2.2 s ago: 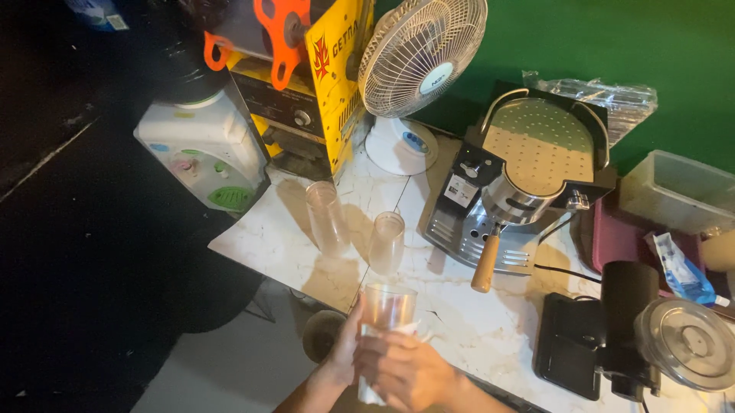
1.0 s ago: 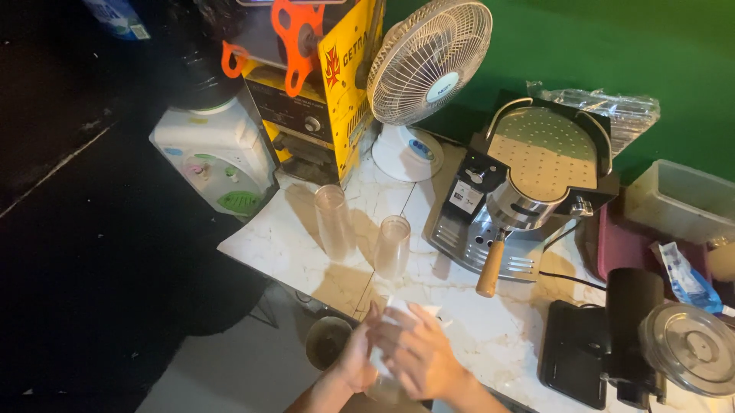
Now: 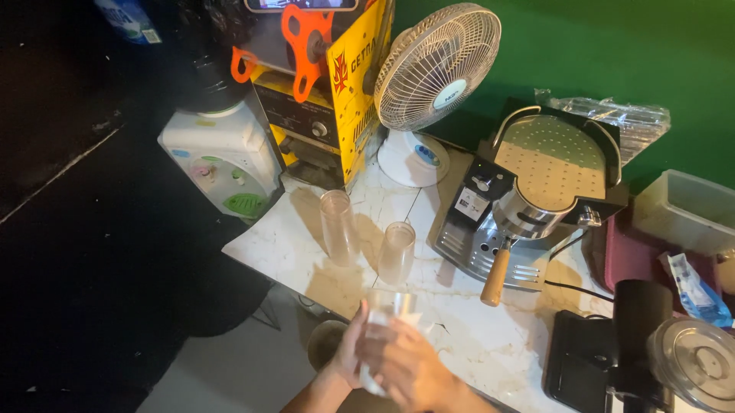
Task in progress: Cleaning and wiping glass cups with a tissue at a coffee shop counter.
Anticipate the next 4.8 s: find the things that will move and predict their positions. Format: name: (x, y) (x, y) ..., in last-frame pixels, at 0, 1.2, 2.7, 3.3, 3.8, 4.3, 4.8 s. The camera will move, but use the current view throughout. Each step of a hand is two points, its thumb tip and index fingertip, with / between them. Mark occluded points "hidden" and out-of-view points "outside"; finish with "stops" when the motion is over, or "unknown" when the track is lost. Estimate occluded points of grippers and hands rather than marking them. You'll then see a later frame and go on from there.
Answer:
clear plastic cup: (387, 338) (391, 353) (399, 372) (402, 356) (400, 351) stops
white tissue: (381, 346) (388, 338) (401, 347) (407, 335) (404, 332) stops
left hand: (360, 304)/(386, 336) (370, 311)/(396, 321) (371, 320)/(395, 334) (378, 314)/(407, 320) (378, 309)/(401, 318) (377, 303)/(410, 311) (381, 307)/(405, 316)
right hand: (375, 375)/(361, 361) (381, 363)/(364, 347) (396, 368)/(378, 347) (399, 359)/(386, 346) (400, 358)/(385, 337) (395, 351)/(384, 331) (396, 362)/(386, 342)

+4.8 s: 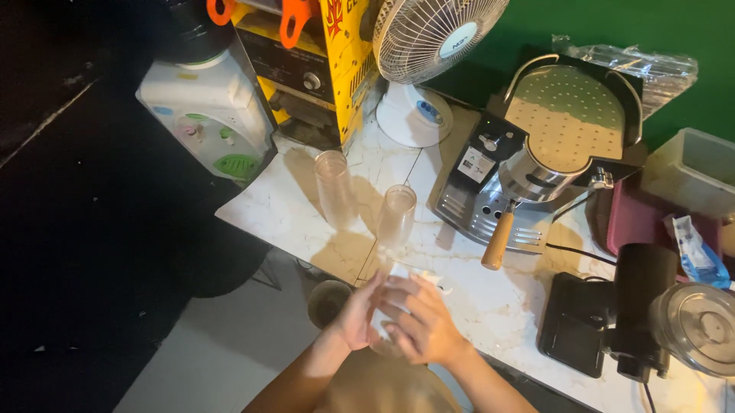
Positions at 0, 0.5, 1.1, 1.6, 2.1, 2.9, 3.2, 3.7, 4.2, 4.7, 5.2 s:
clear plastic cup: (395, 314) (394, 311) (388, 302) (395, 302) (396, 296) (408, 297) (411, 311) (411, 319) (409, 319) stops
white tissue: (393, 298) (392, 303) (383, 312) (389, 313) (387, 310) (399, 308) (412, 295) (413, 297) (412, 295) (409, 296) (406, 286)
left hand: (376, 274)/(401, 283) (372, 272)/(395, 289) (360, 270)/(387, 296) (367, 269)/(395, 288) (372, 263)/(393, 270) (383, 245)/(397, 277) (395, 263)/(409, 279) (390, 275)/(412, 284) (392, 276)/(413, 280) (385, 276)/(409, 282) (379, 269)/(407, 269)
right hand: (388, 326)/(379, 308) (385, 333)/(374, 314) (377, 343)/(365, 325) (384, 335)/(374, 320) (386, 329)/(372, 311) (397, 339)/(376, 316) (414, 312)/(397, 293) (411, 312)/(397, 293) (410, 314)/(394, 289) (409, 313)/(394, 290) (409, 305)/(396, 280)

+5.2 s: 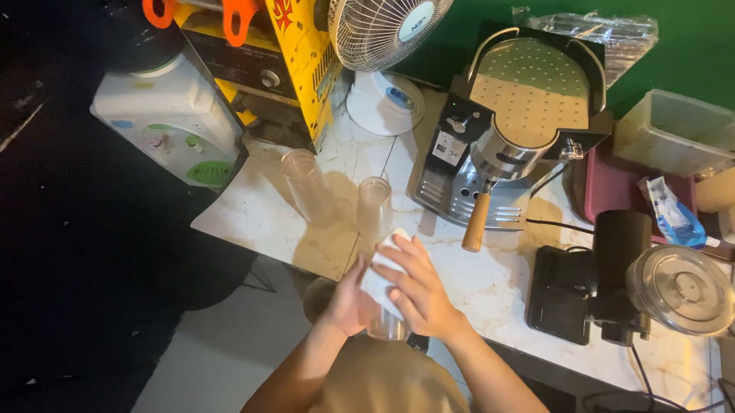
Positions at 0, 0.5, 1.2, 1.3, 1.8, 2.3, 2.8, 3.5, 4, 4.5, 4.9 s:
clear plastic cup: (390, 298) (363, 256) (406, 304) (407, 303) (405, 300) (396, 293) (376, 284) (383, 289) (384, 288) (376, 278) (379, 279)
white tissue: (384, 273) (390, 278) (403, 289) (420, 279) (422, 275) (405, 272) (403, 292) (409, 279) (404, 287) (400, 314) (399, 317)
left hand: (359, 257)/(388, 254) (372, 288)/(349, 226) (418, 322)/(411, 265) (418, 319)/(410, 263) (417, 314)/(395, 260) (408, 310)/(386, 255) (394, 305)/(362, 249) (400, 315)/(376, 253) (400, 316)/(375, 253) (394, 311)/(367, 245) (394, 310)/(368, 245)
right hand: (388, 292)/(373, 268) (414, 278)/(384, 270) (450, 287)/(415, 280) (452, 288)/(415, 281) (449, 286)/(417, 276) (437, 279)/(410, 271) (426, 283)/(398, 269) (429, 278)/(402, 268) (428, 282)/(398, 274) (424, 285)/(400, 278) (422, 285)/(396, 279)

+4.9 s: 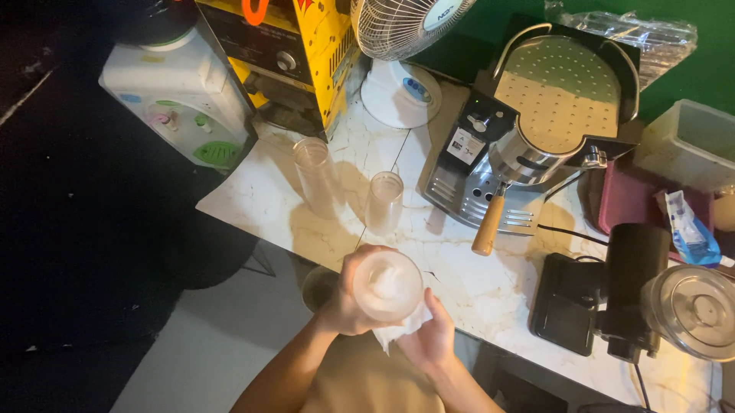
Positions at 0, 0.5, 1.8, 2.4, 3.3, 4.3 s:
clear plastic cup: (388, 286) (390, 286) (373, 256) (386, 269) (387, 301) (387, 303)
white tissue: (404, 322) (406, 323) (414, 286) (405, 284) (396, 296) (394, 298)
left hand: (402, 318)/(379, 251) (406, 317)/(380, 252) (351, 260)/(378, 244) (354, 261)/(411, 266) (412, 336)/(385, 266) (404, 330)/(385, 267)
right hand: (429, 291)/(403, 283) (431, 296)/(411, 286) (396, 304)/(420, 261) (389, 283)/(413, 266) (397, 322)/(390, 285) (404, 327)/(391, 299)

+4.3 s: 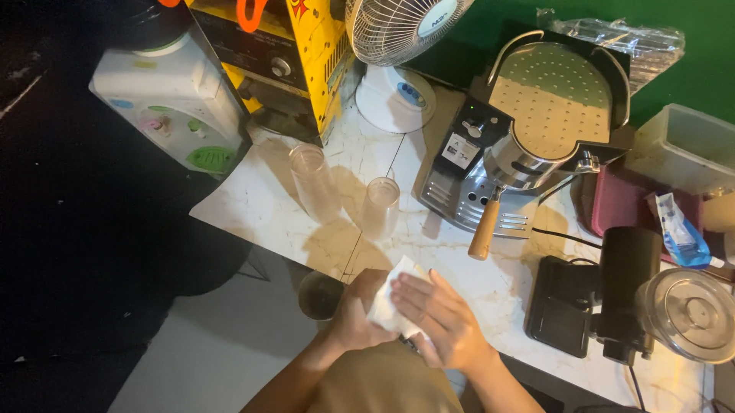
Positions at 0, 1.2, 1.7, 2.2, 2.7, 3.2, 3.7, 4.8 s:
clear plastic cup: (388, 303) (386, 309) (380, 310) (379, 313) (379, 316) (384, 313) (374, 296) (374, 275)
white tissue: (395, 298) (391, 309) (380, 308) (379, 314) (382, 322) (392, 313) (422, 297) (406, 285)
left hand: (405, 330)/(386, 267) (401, 335)/(387, 277) (396, 337)/(386, 282) (396, 339)/(389, 285) (397, 341)/(394, 289) (402, 340)/(396, 292) (391, 328)/(383, 281) (384, 306)/(388, 254)
right hand: (405, 327)/(392, 299) (408, 340)/(391, 312) (397, 337)/(378, 307) (395, 346)/(377, 318) (407, 353)/(383, 329) (410, 344)/(390, 322) (439, 308)/(415, 284) (436, 270)/(408, 280)

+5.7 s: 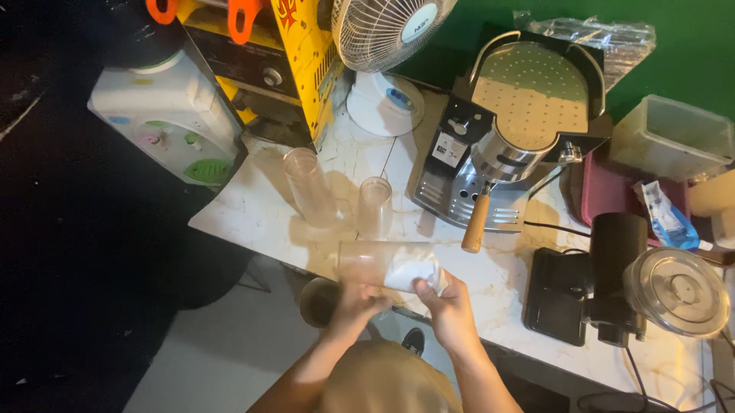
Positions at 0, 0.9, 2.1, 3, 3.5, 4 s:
white tissue: (412, 270) (380, 279) (391, 287) (392, 282) (401, 293) (388, 281)
left hand: (387, 304)/(376, 265) (383, 279)/(368, 247) (393, 300)/(375, 255) (408, 290)/(381, 250) (404, 293)/(379, 249) (394, 300)/(377, 255)
right hand: (419, 284)/(412, 283) (391, 282)/(381, 300) (383, 328)/(384, 271) (406, 283)/(402, 283) (399, 283)/(401, 288) (391, 300)/(391, 300)

